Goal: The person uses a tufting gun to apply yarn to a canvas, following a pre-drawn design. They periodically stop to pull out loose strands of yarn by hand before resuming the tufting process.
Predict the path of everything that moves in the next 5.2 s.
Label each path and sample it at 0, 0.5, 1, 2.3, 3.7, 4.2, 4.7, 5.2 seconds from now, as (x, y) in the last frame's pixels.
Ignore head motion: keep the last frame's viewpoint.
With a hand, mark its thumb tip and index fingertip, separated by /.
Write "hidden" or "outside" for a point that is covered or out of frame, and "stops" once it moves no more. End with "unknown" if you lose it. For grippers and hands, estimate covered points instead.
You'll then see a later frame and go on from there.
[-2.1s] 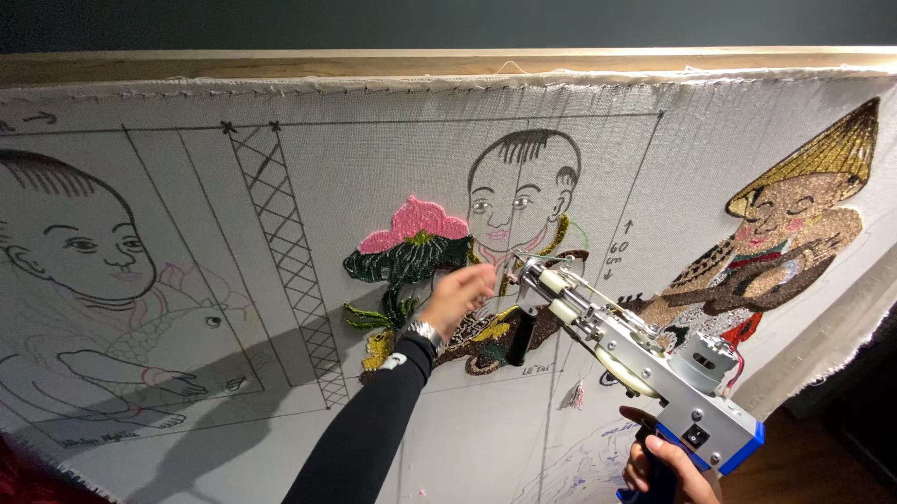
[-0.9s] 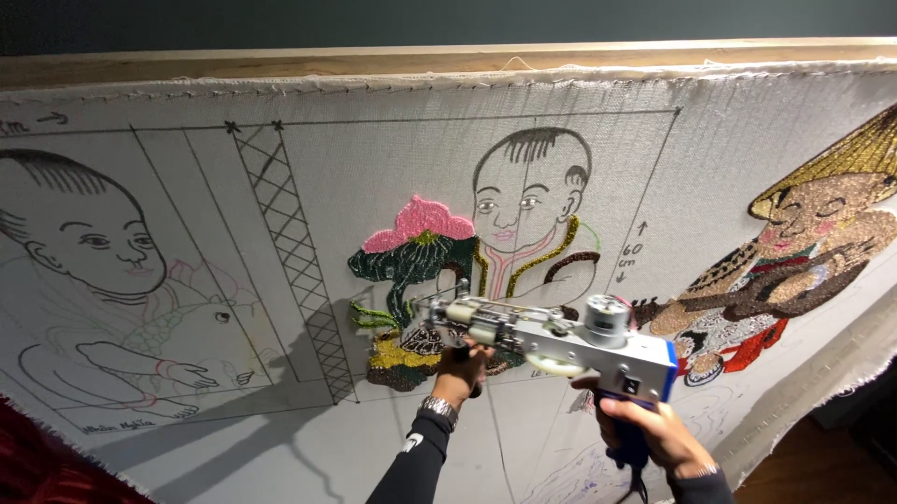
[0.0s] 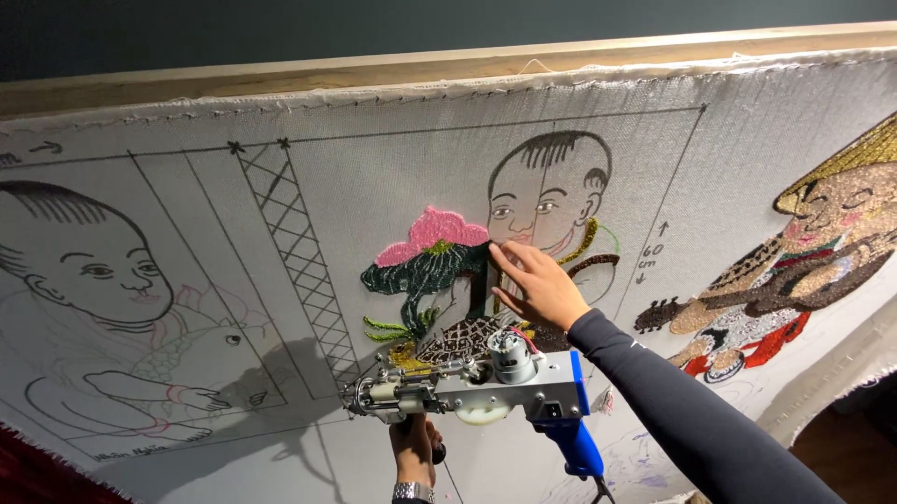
silver and blue tufting gun: (488, 392) (501, 402) (501, 410) (496, 418) (498, 422) (500, 425) stops
left hand: (419, 398)/(423, 428) (428, 401)/(436, 435) (431, 411)/(434, 430) (425, 421)/(428, 442) (427, 420)/(432, 451) (429, 424)/(432, 449) stops
right hand: (496, 289)/(493, 244) (486, 289)/(488, 241) (498, 255)/(499, 245) (501, 262)/(511, 254) (507, 259)/(517, 251) (500, 266)/(499, 246) (497, 278)/(493, 246) (495, 284)/(495, 247)

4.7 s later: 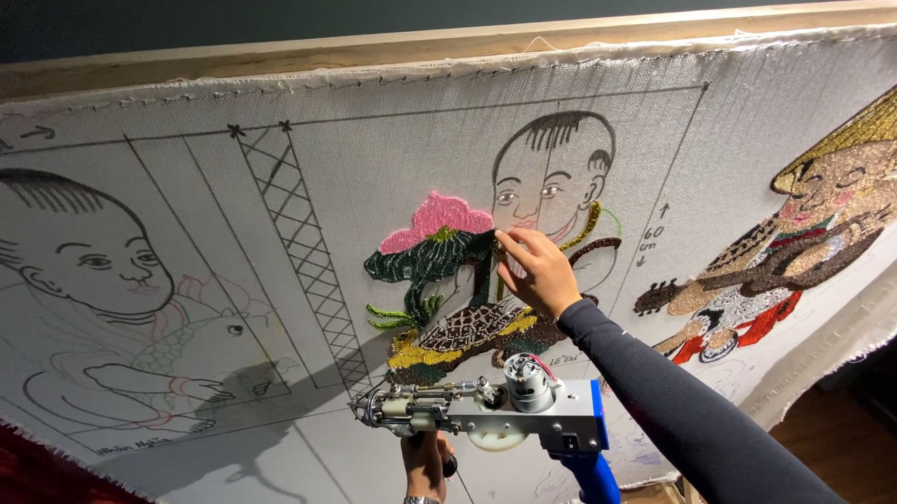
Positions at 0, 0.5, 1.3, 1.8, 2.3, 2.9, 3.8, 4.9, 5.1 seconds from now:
silver and blue tufting gun: (502, 414) (504, 416) (501, 406) (509, 394) (565, 352) (637, 373) (617, 394) (633, 392) (631, 393)
left hand: (432, 413)/(436, 441) (433, 415)/(435, 438) (432, 411)/(439, 440) (437, 402)/(442, 428) (475, 363)/(472, 370) (537, 352)/(534, 348) (547, 367)/(539, 363) (492, 299)/(494, 300) (497, 313)/(499, 314)
right hand: (502, 264)/(498, 231) (499, 270)/(499, 232) (497, 267)/(493, 221) (536, 287)/(542, 257) (728, 418)/(632, 408) (671, 431)/(661, 429) (631, 447)/(632, 450) (642, 444)/(643, 446) (641, 446)/(644, 450)

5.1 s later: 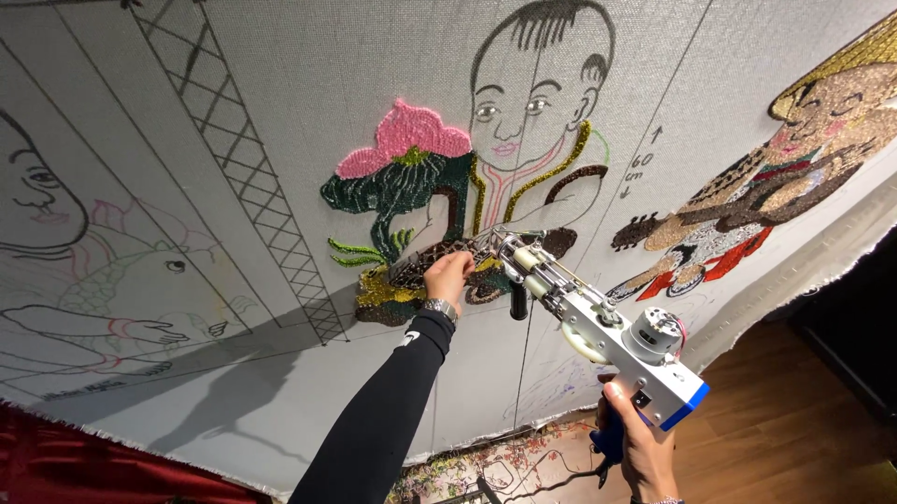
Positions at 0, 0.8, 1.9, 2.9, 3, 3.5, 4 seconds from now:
silver and blue tufting gun: (603, 336) (582, 341) (570, 329) (528, 330) stops
left hand: (468, 255)/(470, 257) (514, 309)/(508, 299) (509, 309)/(503, 309) (443, 284)/(429, 281) (437, 283)/(426, 274) (431, 283)/(424, 271) (431, 280)/(422, 267)
right hand: (610, 388)/(613, 391) (588, 394)/(584, 389) (575, 378)/(578, 384) (524, 380)/(535, 366) (522, 386)/(529, 380) (522, 396)/(529, 381) (521, 395)/(529, 381)

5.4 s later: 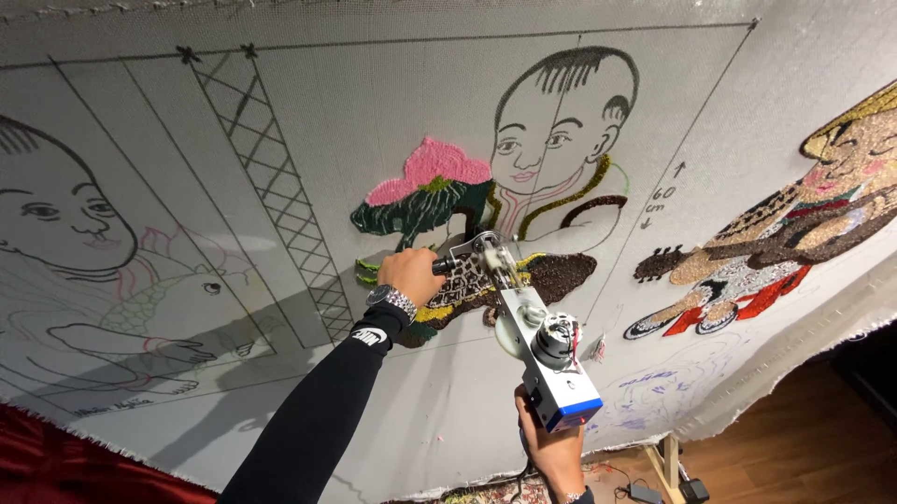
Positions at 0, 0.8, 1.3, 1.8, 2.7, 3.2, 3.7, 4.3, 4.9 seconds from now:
silver and blue tufting gun: (534, 336) (532, 328) (533, 324) (532, 319) (534, 311) (533, 307) (534, 305) stops
left hand: (440, 278)/(432, 264) (434, 269)/(429, 263) (436, 265)/(429, 251) (436, 260)/(427, 255) (434, 250)/(428, 247) (433, 246)/(427, 245) (435, 243)/(426, 242) stops
right hand: (518, 400)/(525, 400) (515, 396)/(521, 395) (515, 394)/(519, 397) (514, 390)/(520, 385) (517, 385)/(523, 380) (517, 381)/(524, 369) (516, 378)/(522, 371) (515, 376)/(520, 373) (515, 371)/(515, 376)

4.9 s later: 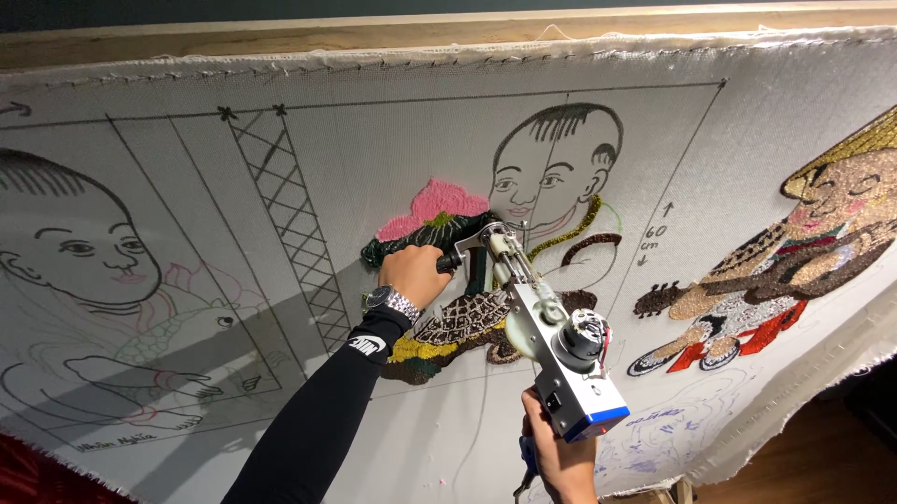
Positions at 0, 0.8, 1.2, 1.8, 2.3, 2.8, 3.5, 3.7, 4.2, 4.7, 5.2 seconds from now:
silver and blue tufting gun: (547, 332) (550, 330) (552, 328) (557, 329) (613, 347) (667, 373) (639, 381) (634, 379) (625, 380) (528, 391) (465, 401)
left hand: (446, 273)/(437, 271) (441, 270)/(432, 266) (442, 267)/(435, 265) (446, 270)/(438, 267) (514, 306)/(507, 300) (580, 333)/(582, 341) (557, 347)/(550, 348) (555, 352)/(549, 358) (533, 354)/(530, 358) (454, 394)/(448, 399) (402, 425)/(406, 436)
right hand: (527, 400)/(526, 405) (520, 390)/(524, 396) (521, 385)/(524, 394) (525, 388)/(525, 394) (608, 423)/(604, 400) (681, 458)/(663, 419) (658, 468)/(645, 431) (654, 466)/(641, 434) (657, 454)/(635, 437) (590, 328)/(557, 346) (496, 307)/(493, 310)

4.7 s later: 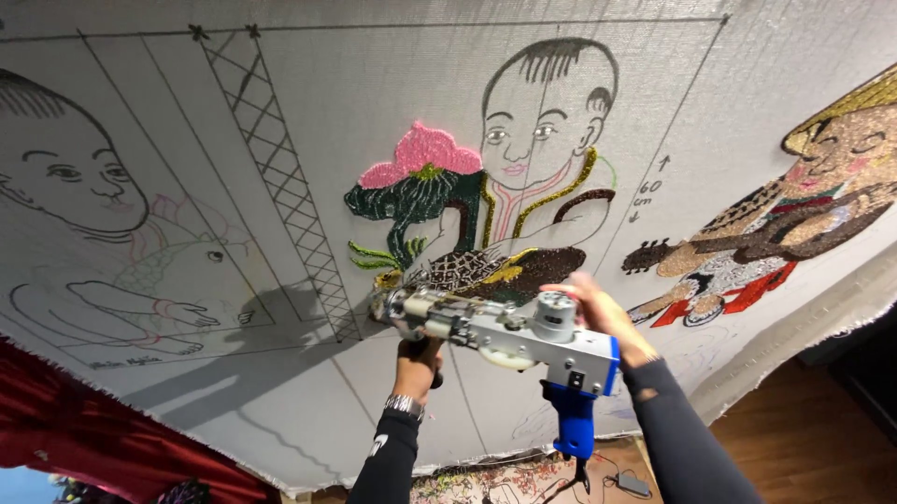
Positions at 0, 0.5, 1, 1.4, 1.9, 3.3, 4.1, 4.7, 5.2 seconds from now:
silver and blue tufting gun: (513, 336) (451, 342) (453, 343) (463, 347) (481, 288) (491, 293) (592, 306) (579, 339) (571, 335)
left hand: (441, 336)/(435, 340) (389, 362)/(393, 371) (391, 358)/(393, 365) (401, 353)/(403, 361) (414, 294)/(418, 308) (418, 303)/(423, 298) (513, 295)/(511, 294) (509, 312)/(490, 320) (499, 307)/(486, 308)
right hand: (579, 275)/(545, 292) (487, 253)/(484, 256) (485, 256)/(482, 259) (483, 309)/(479, 310) (494, 393)/(502, 386) (564, 373)/(531, 335) (623, 360)/(606, 369) (586, 396)/(579, 388) (575, 389)/(568, 380)

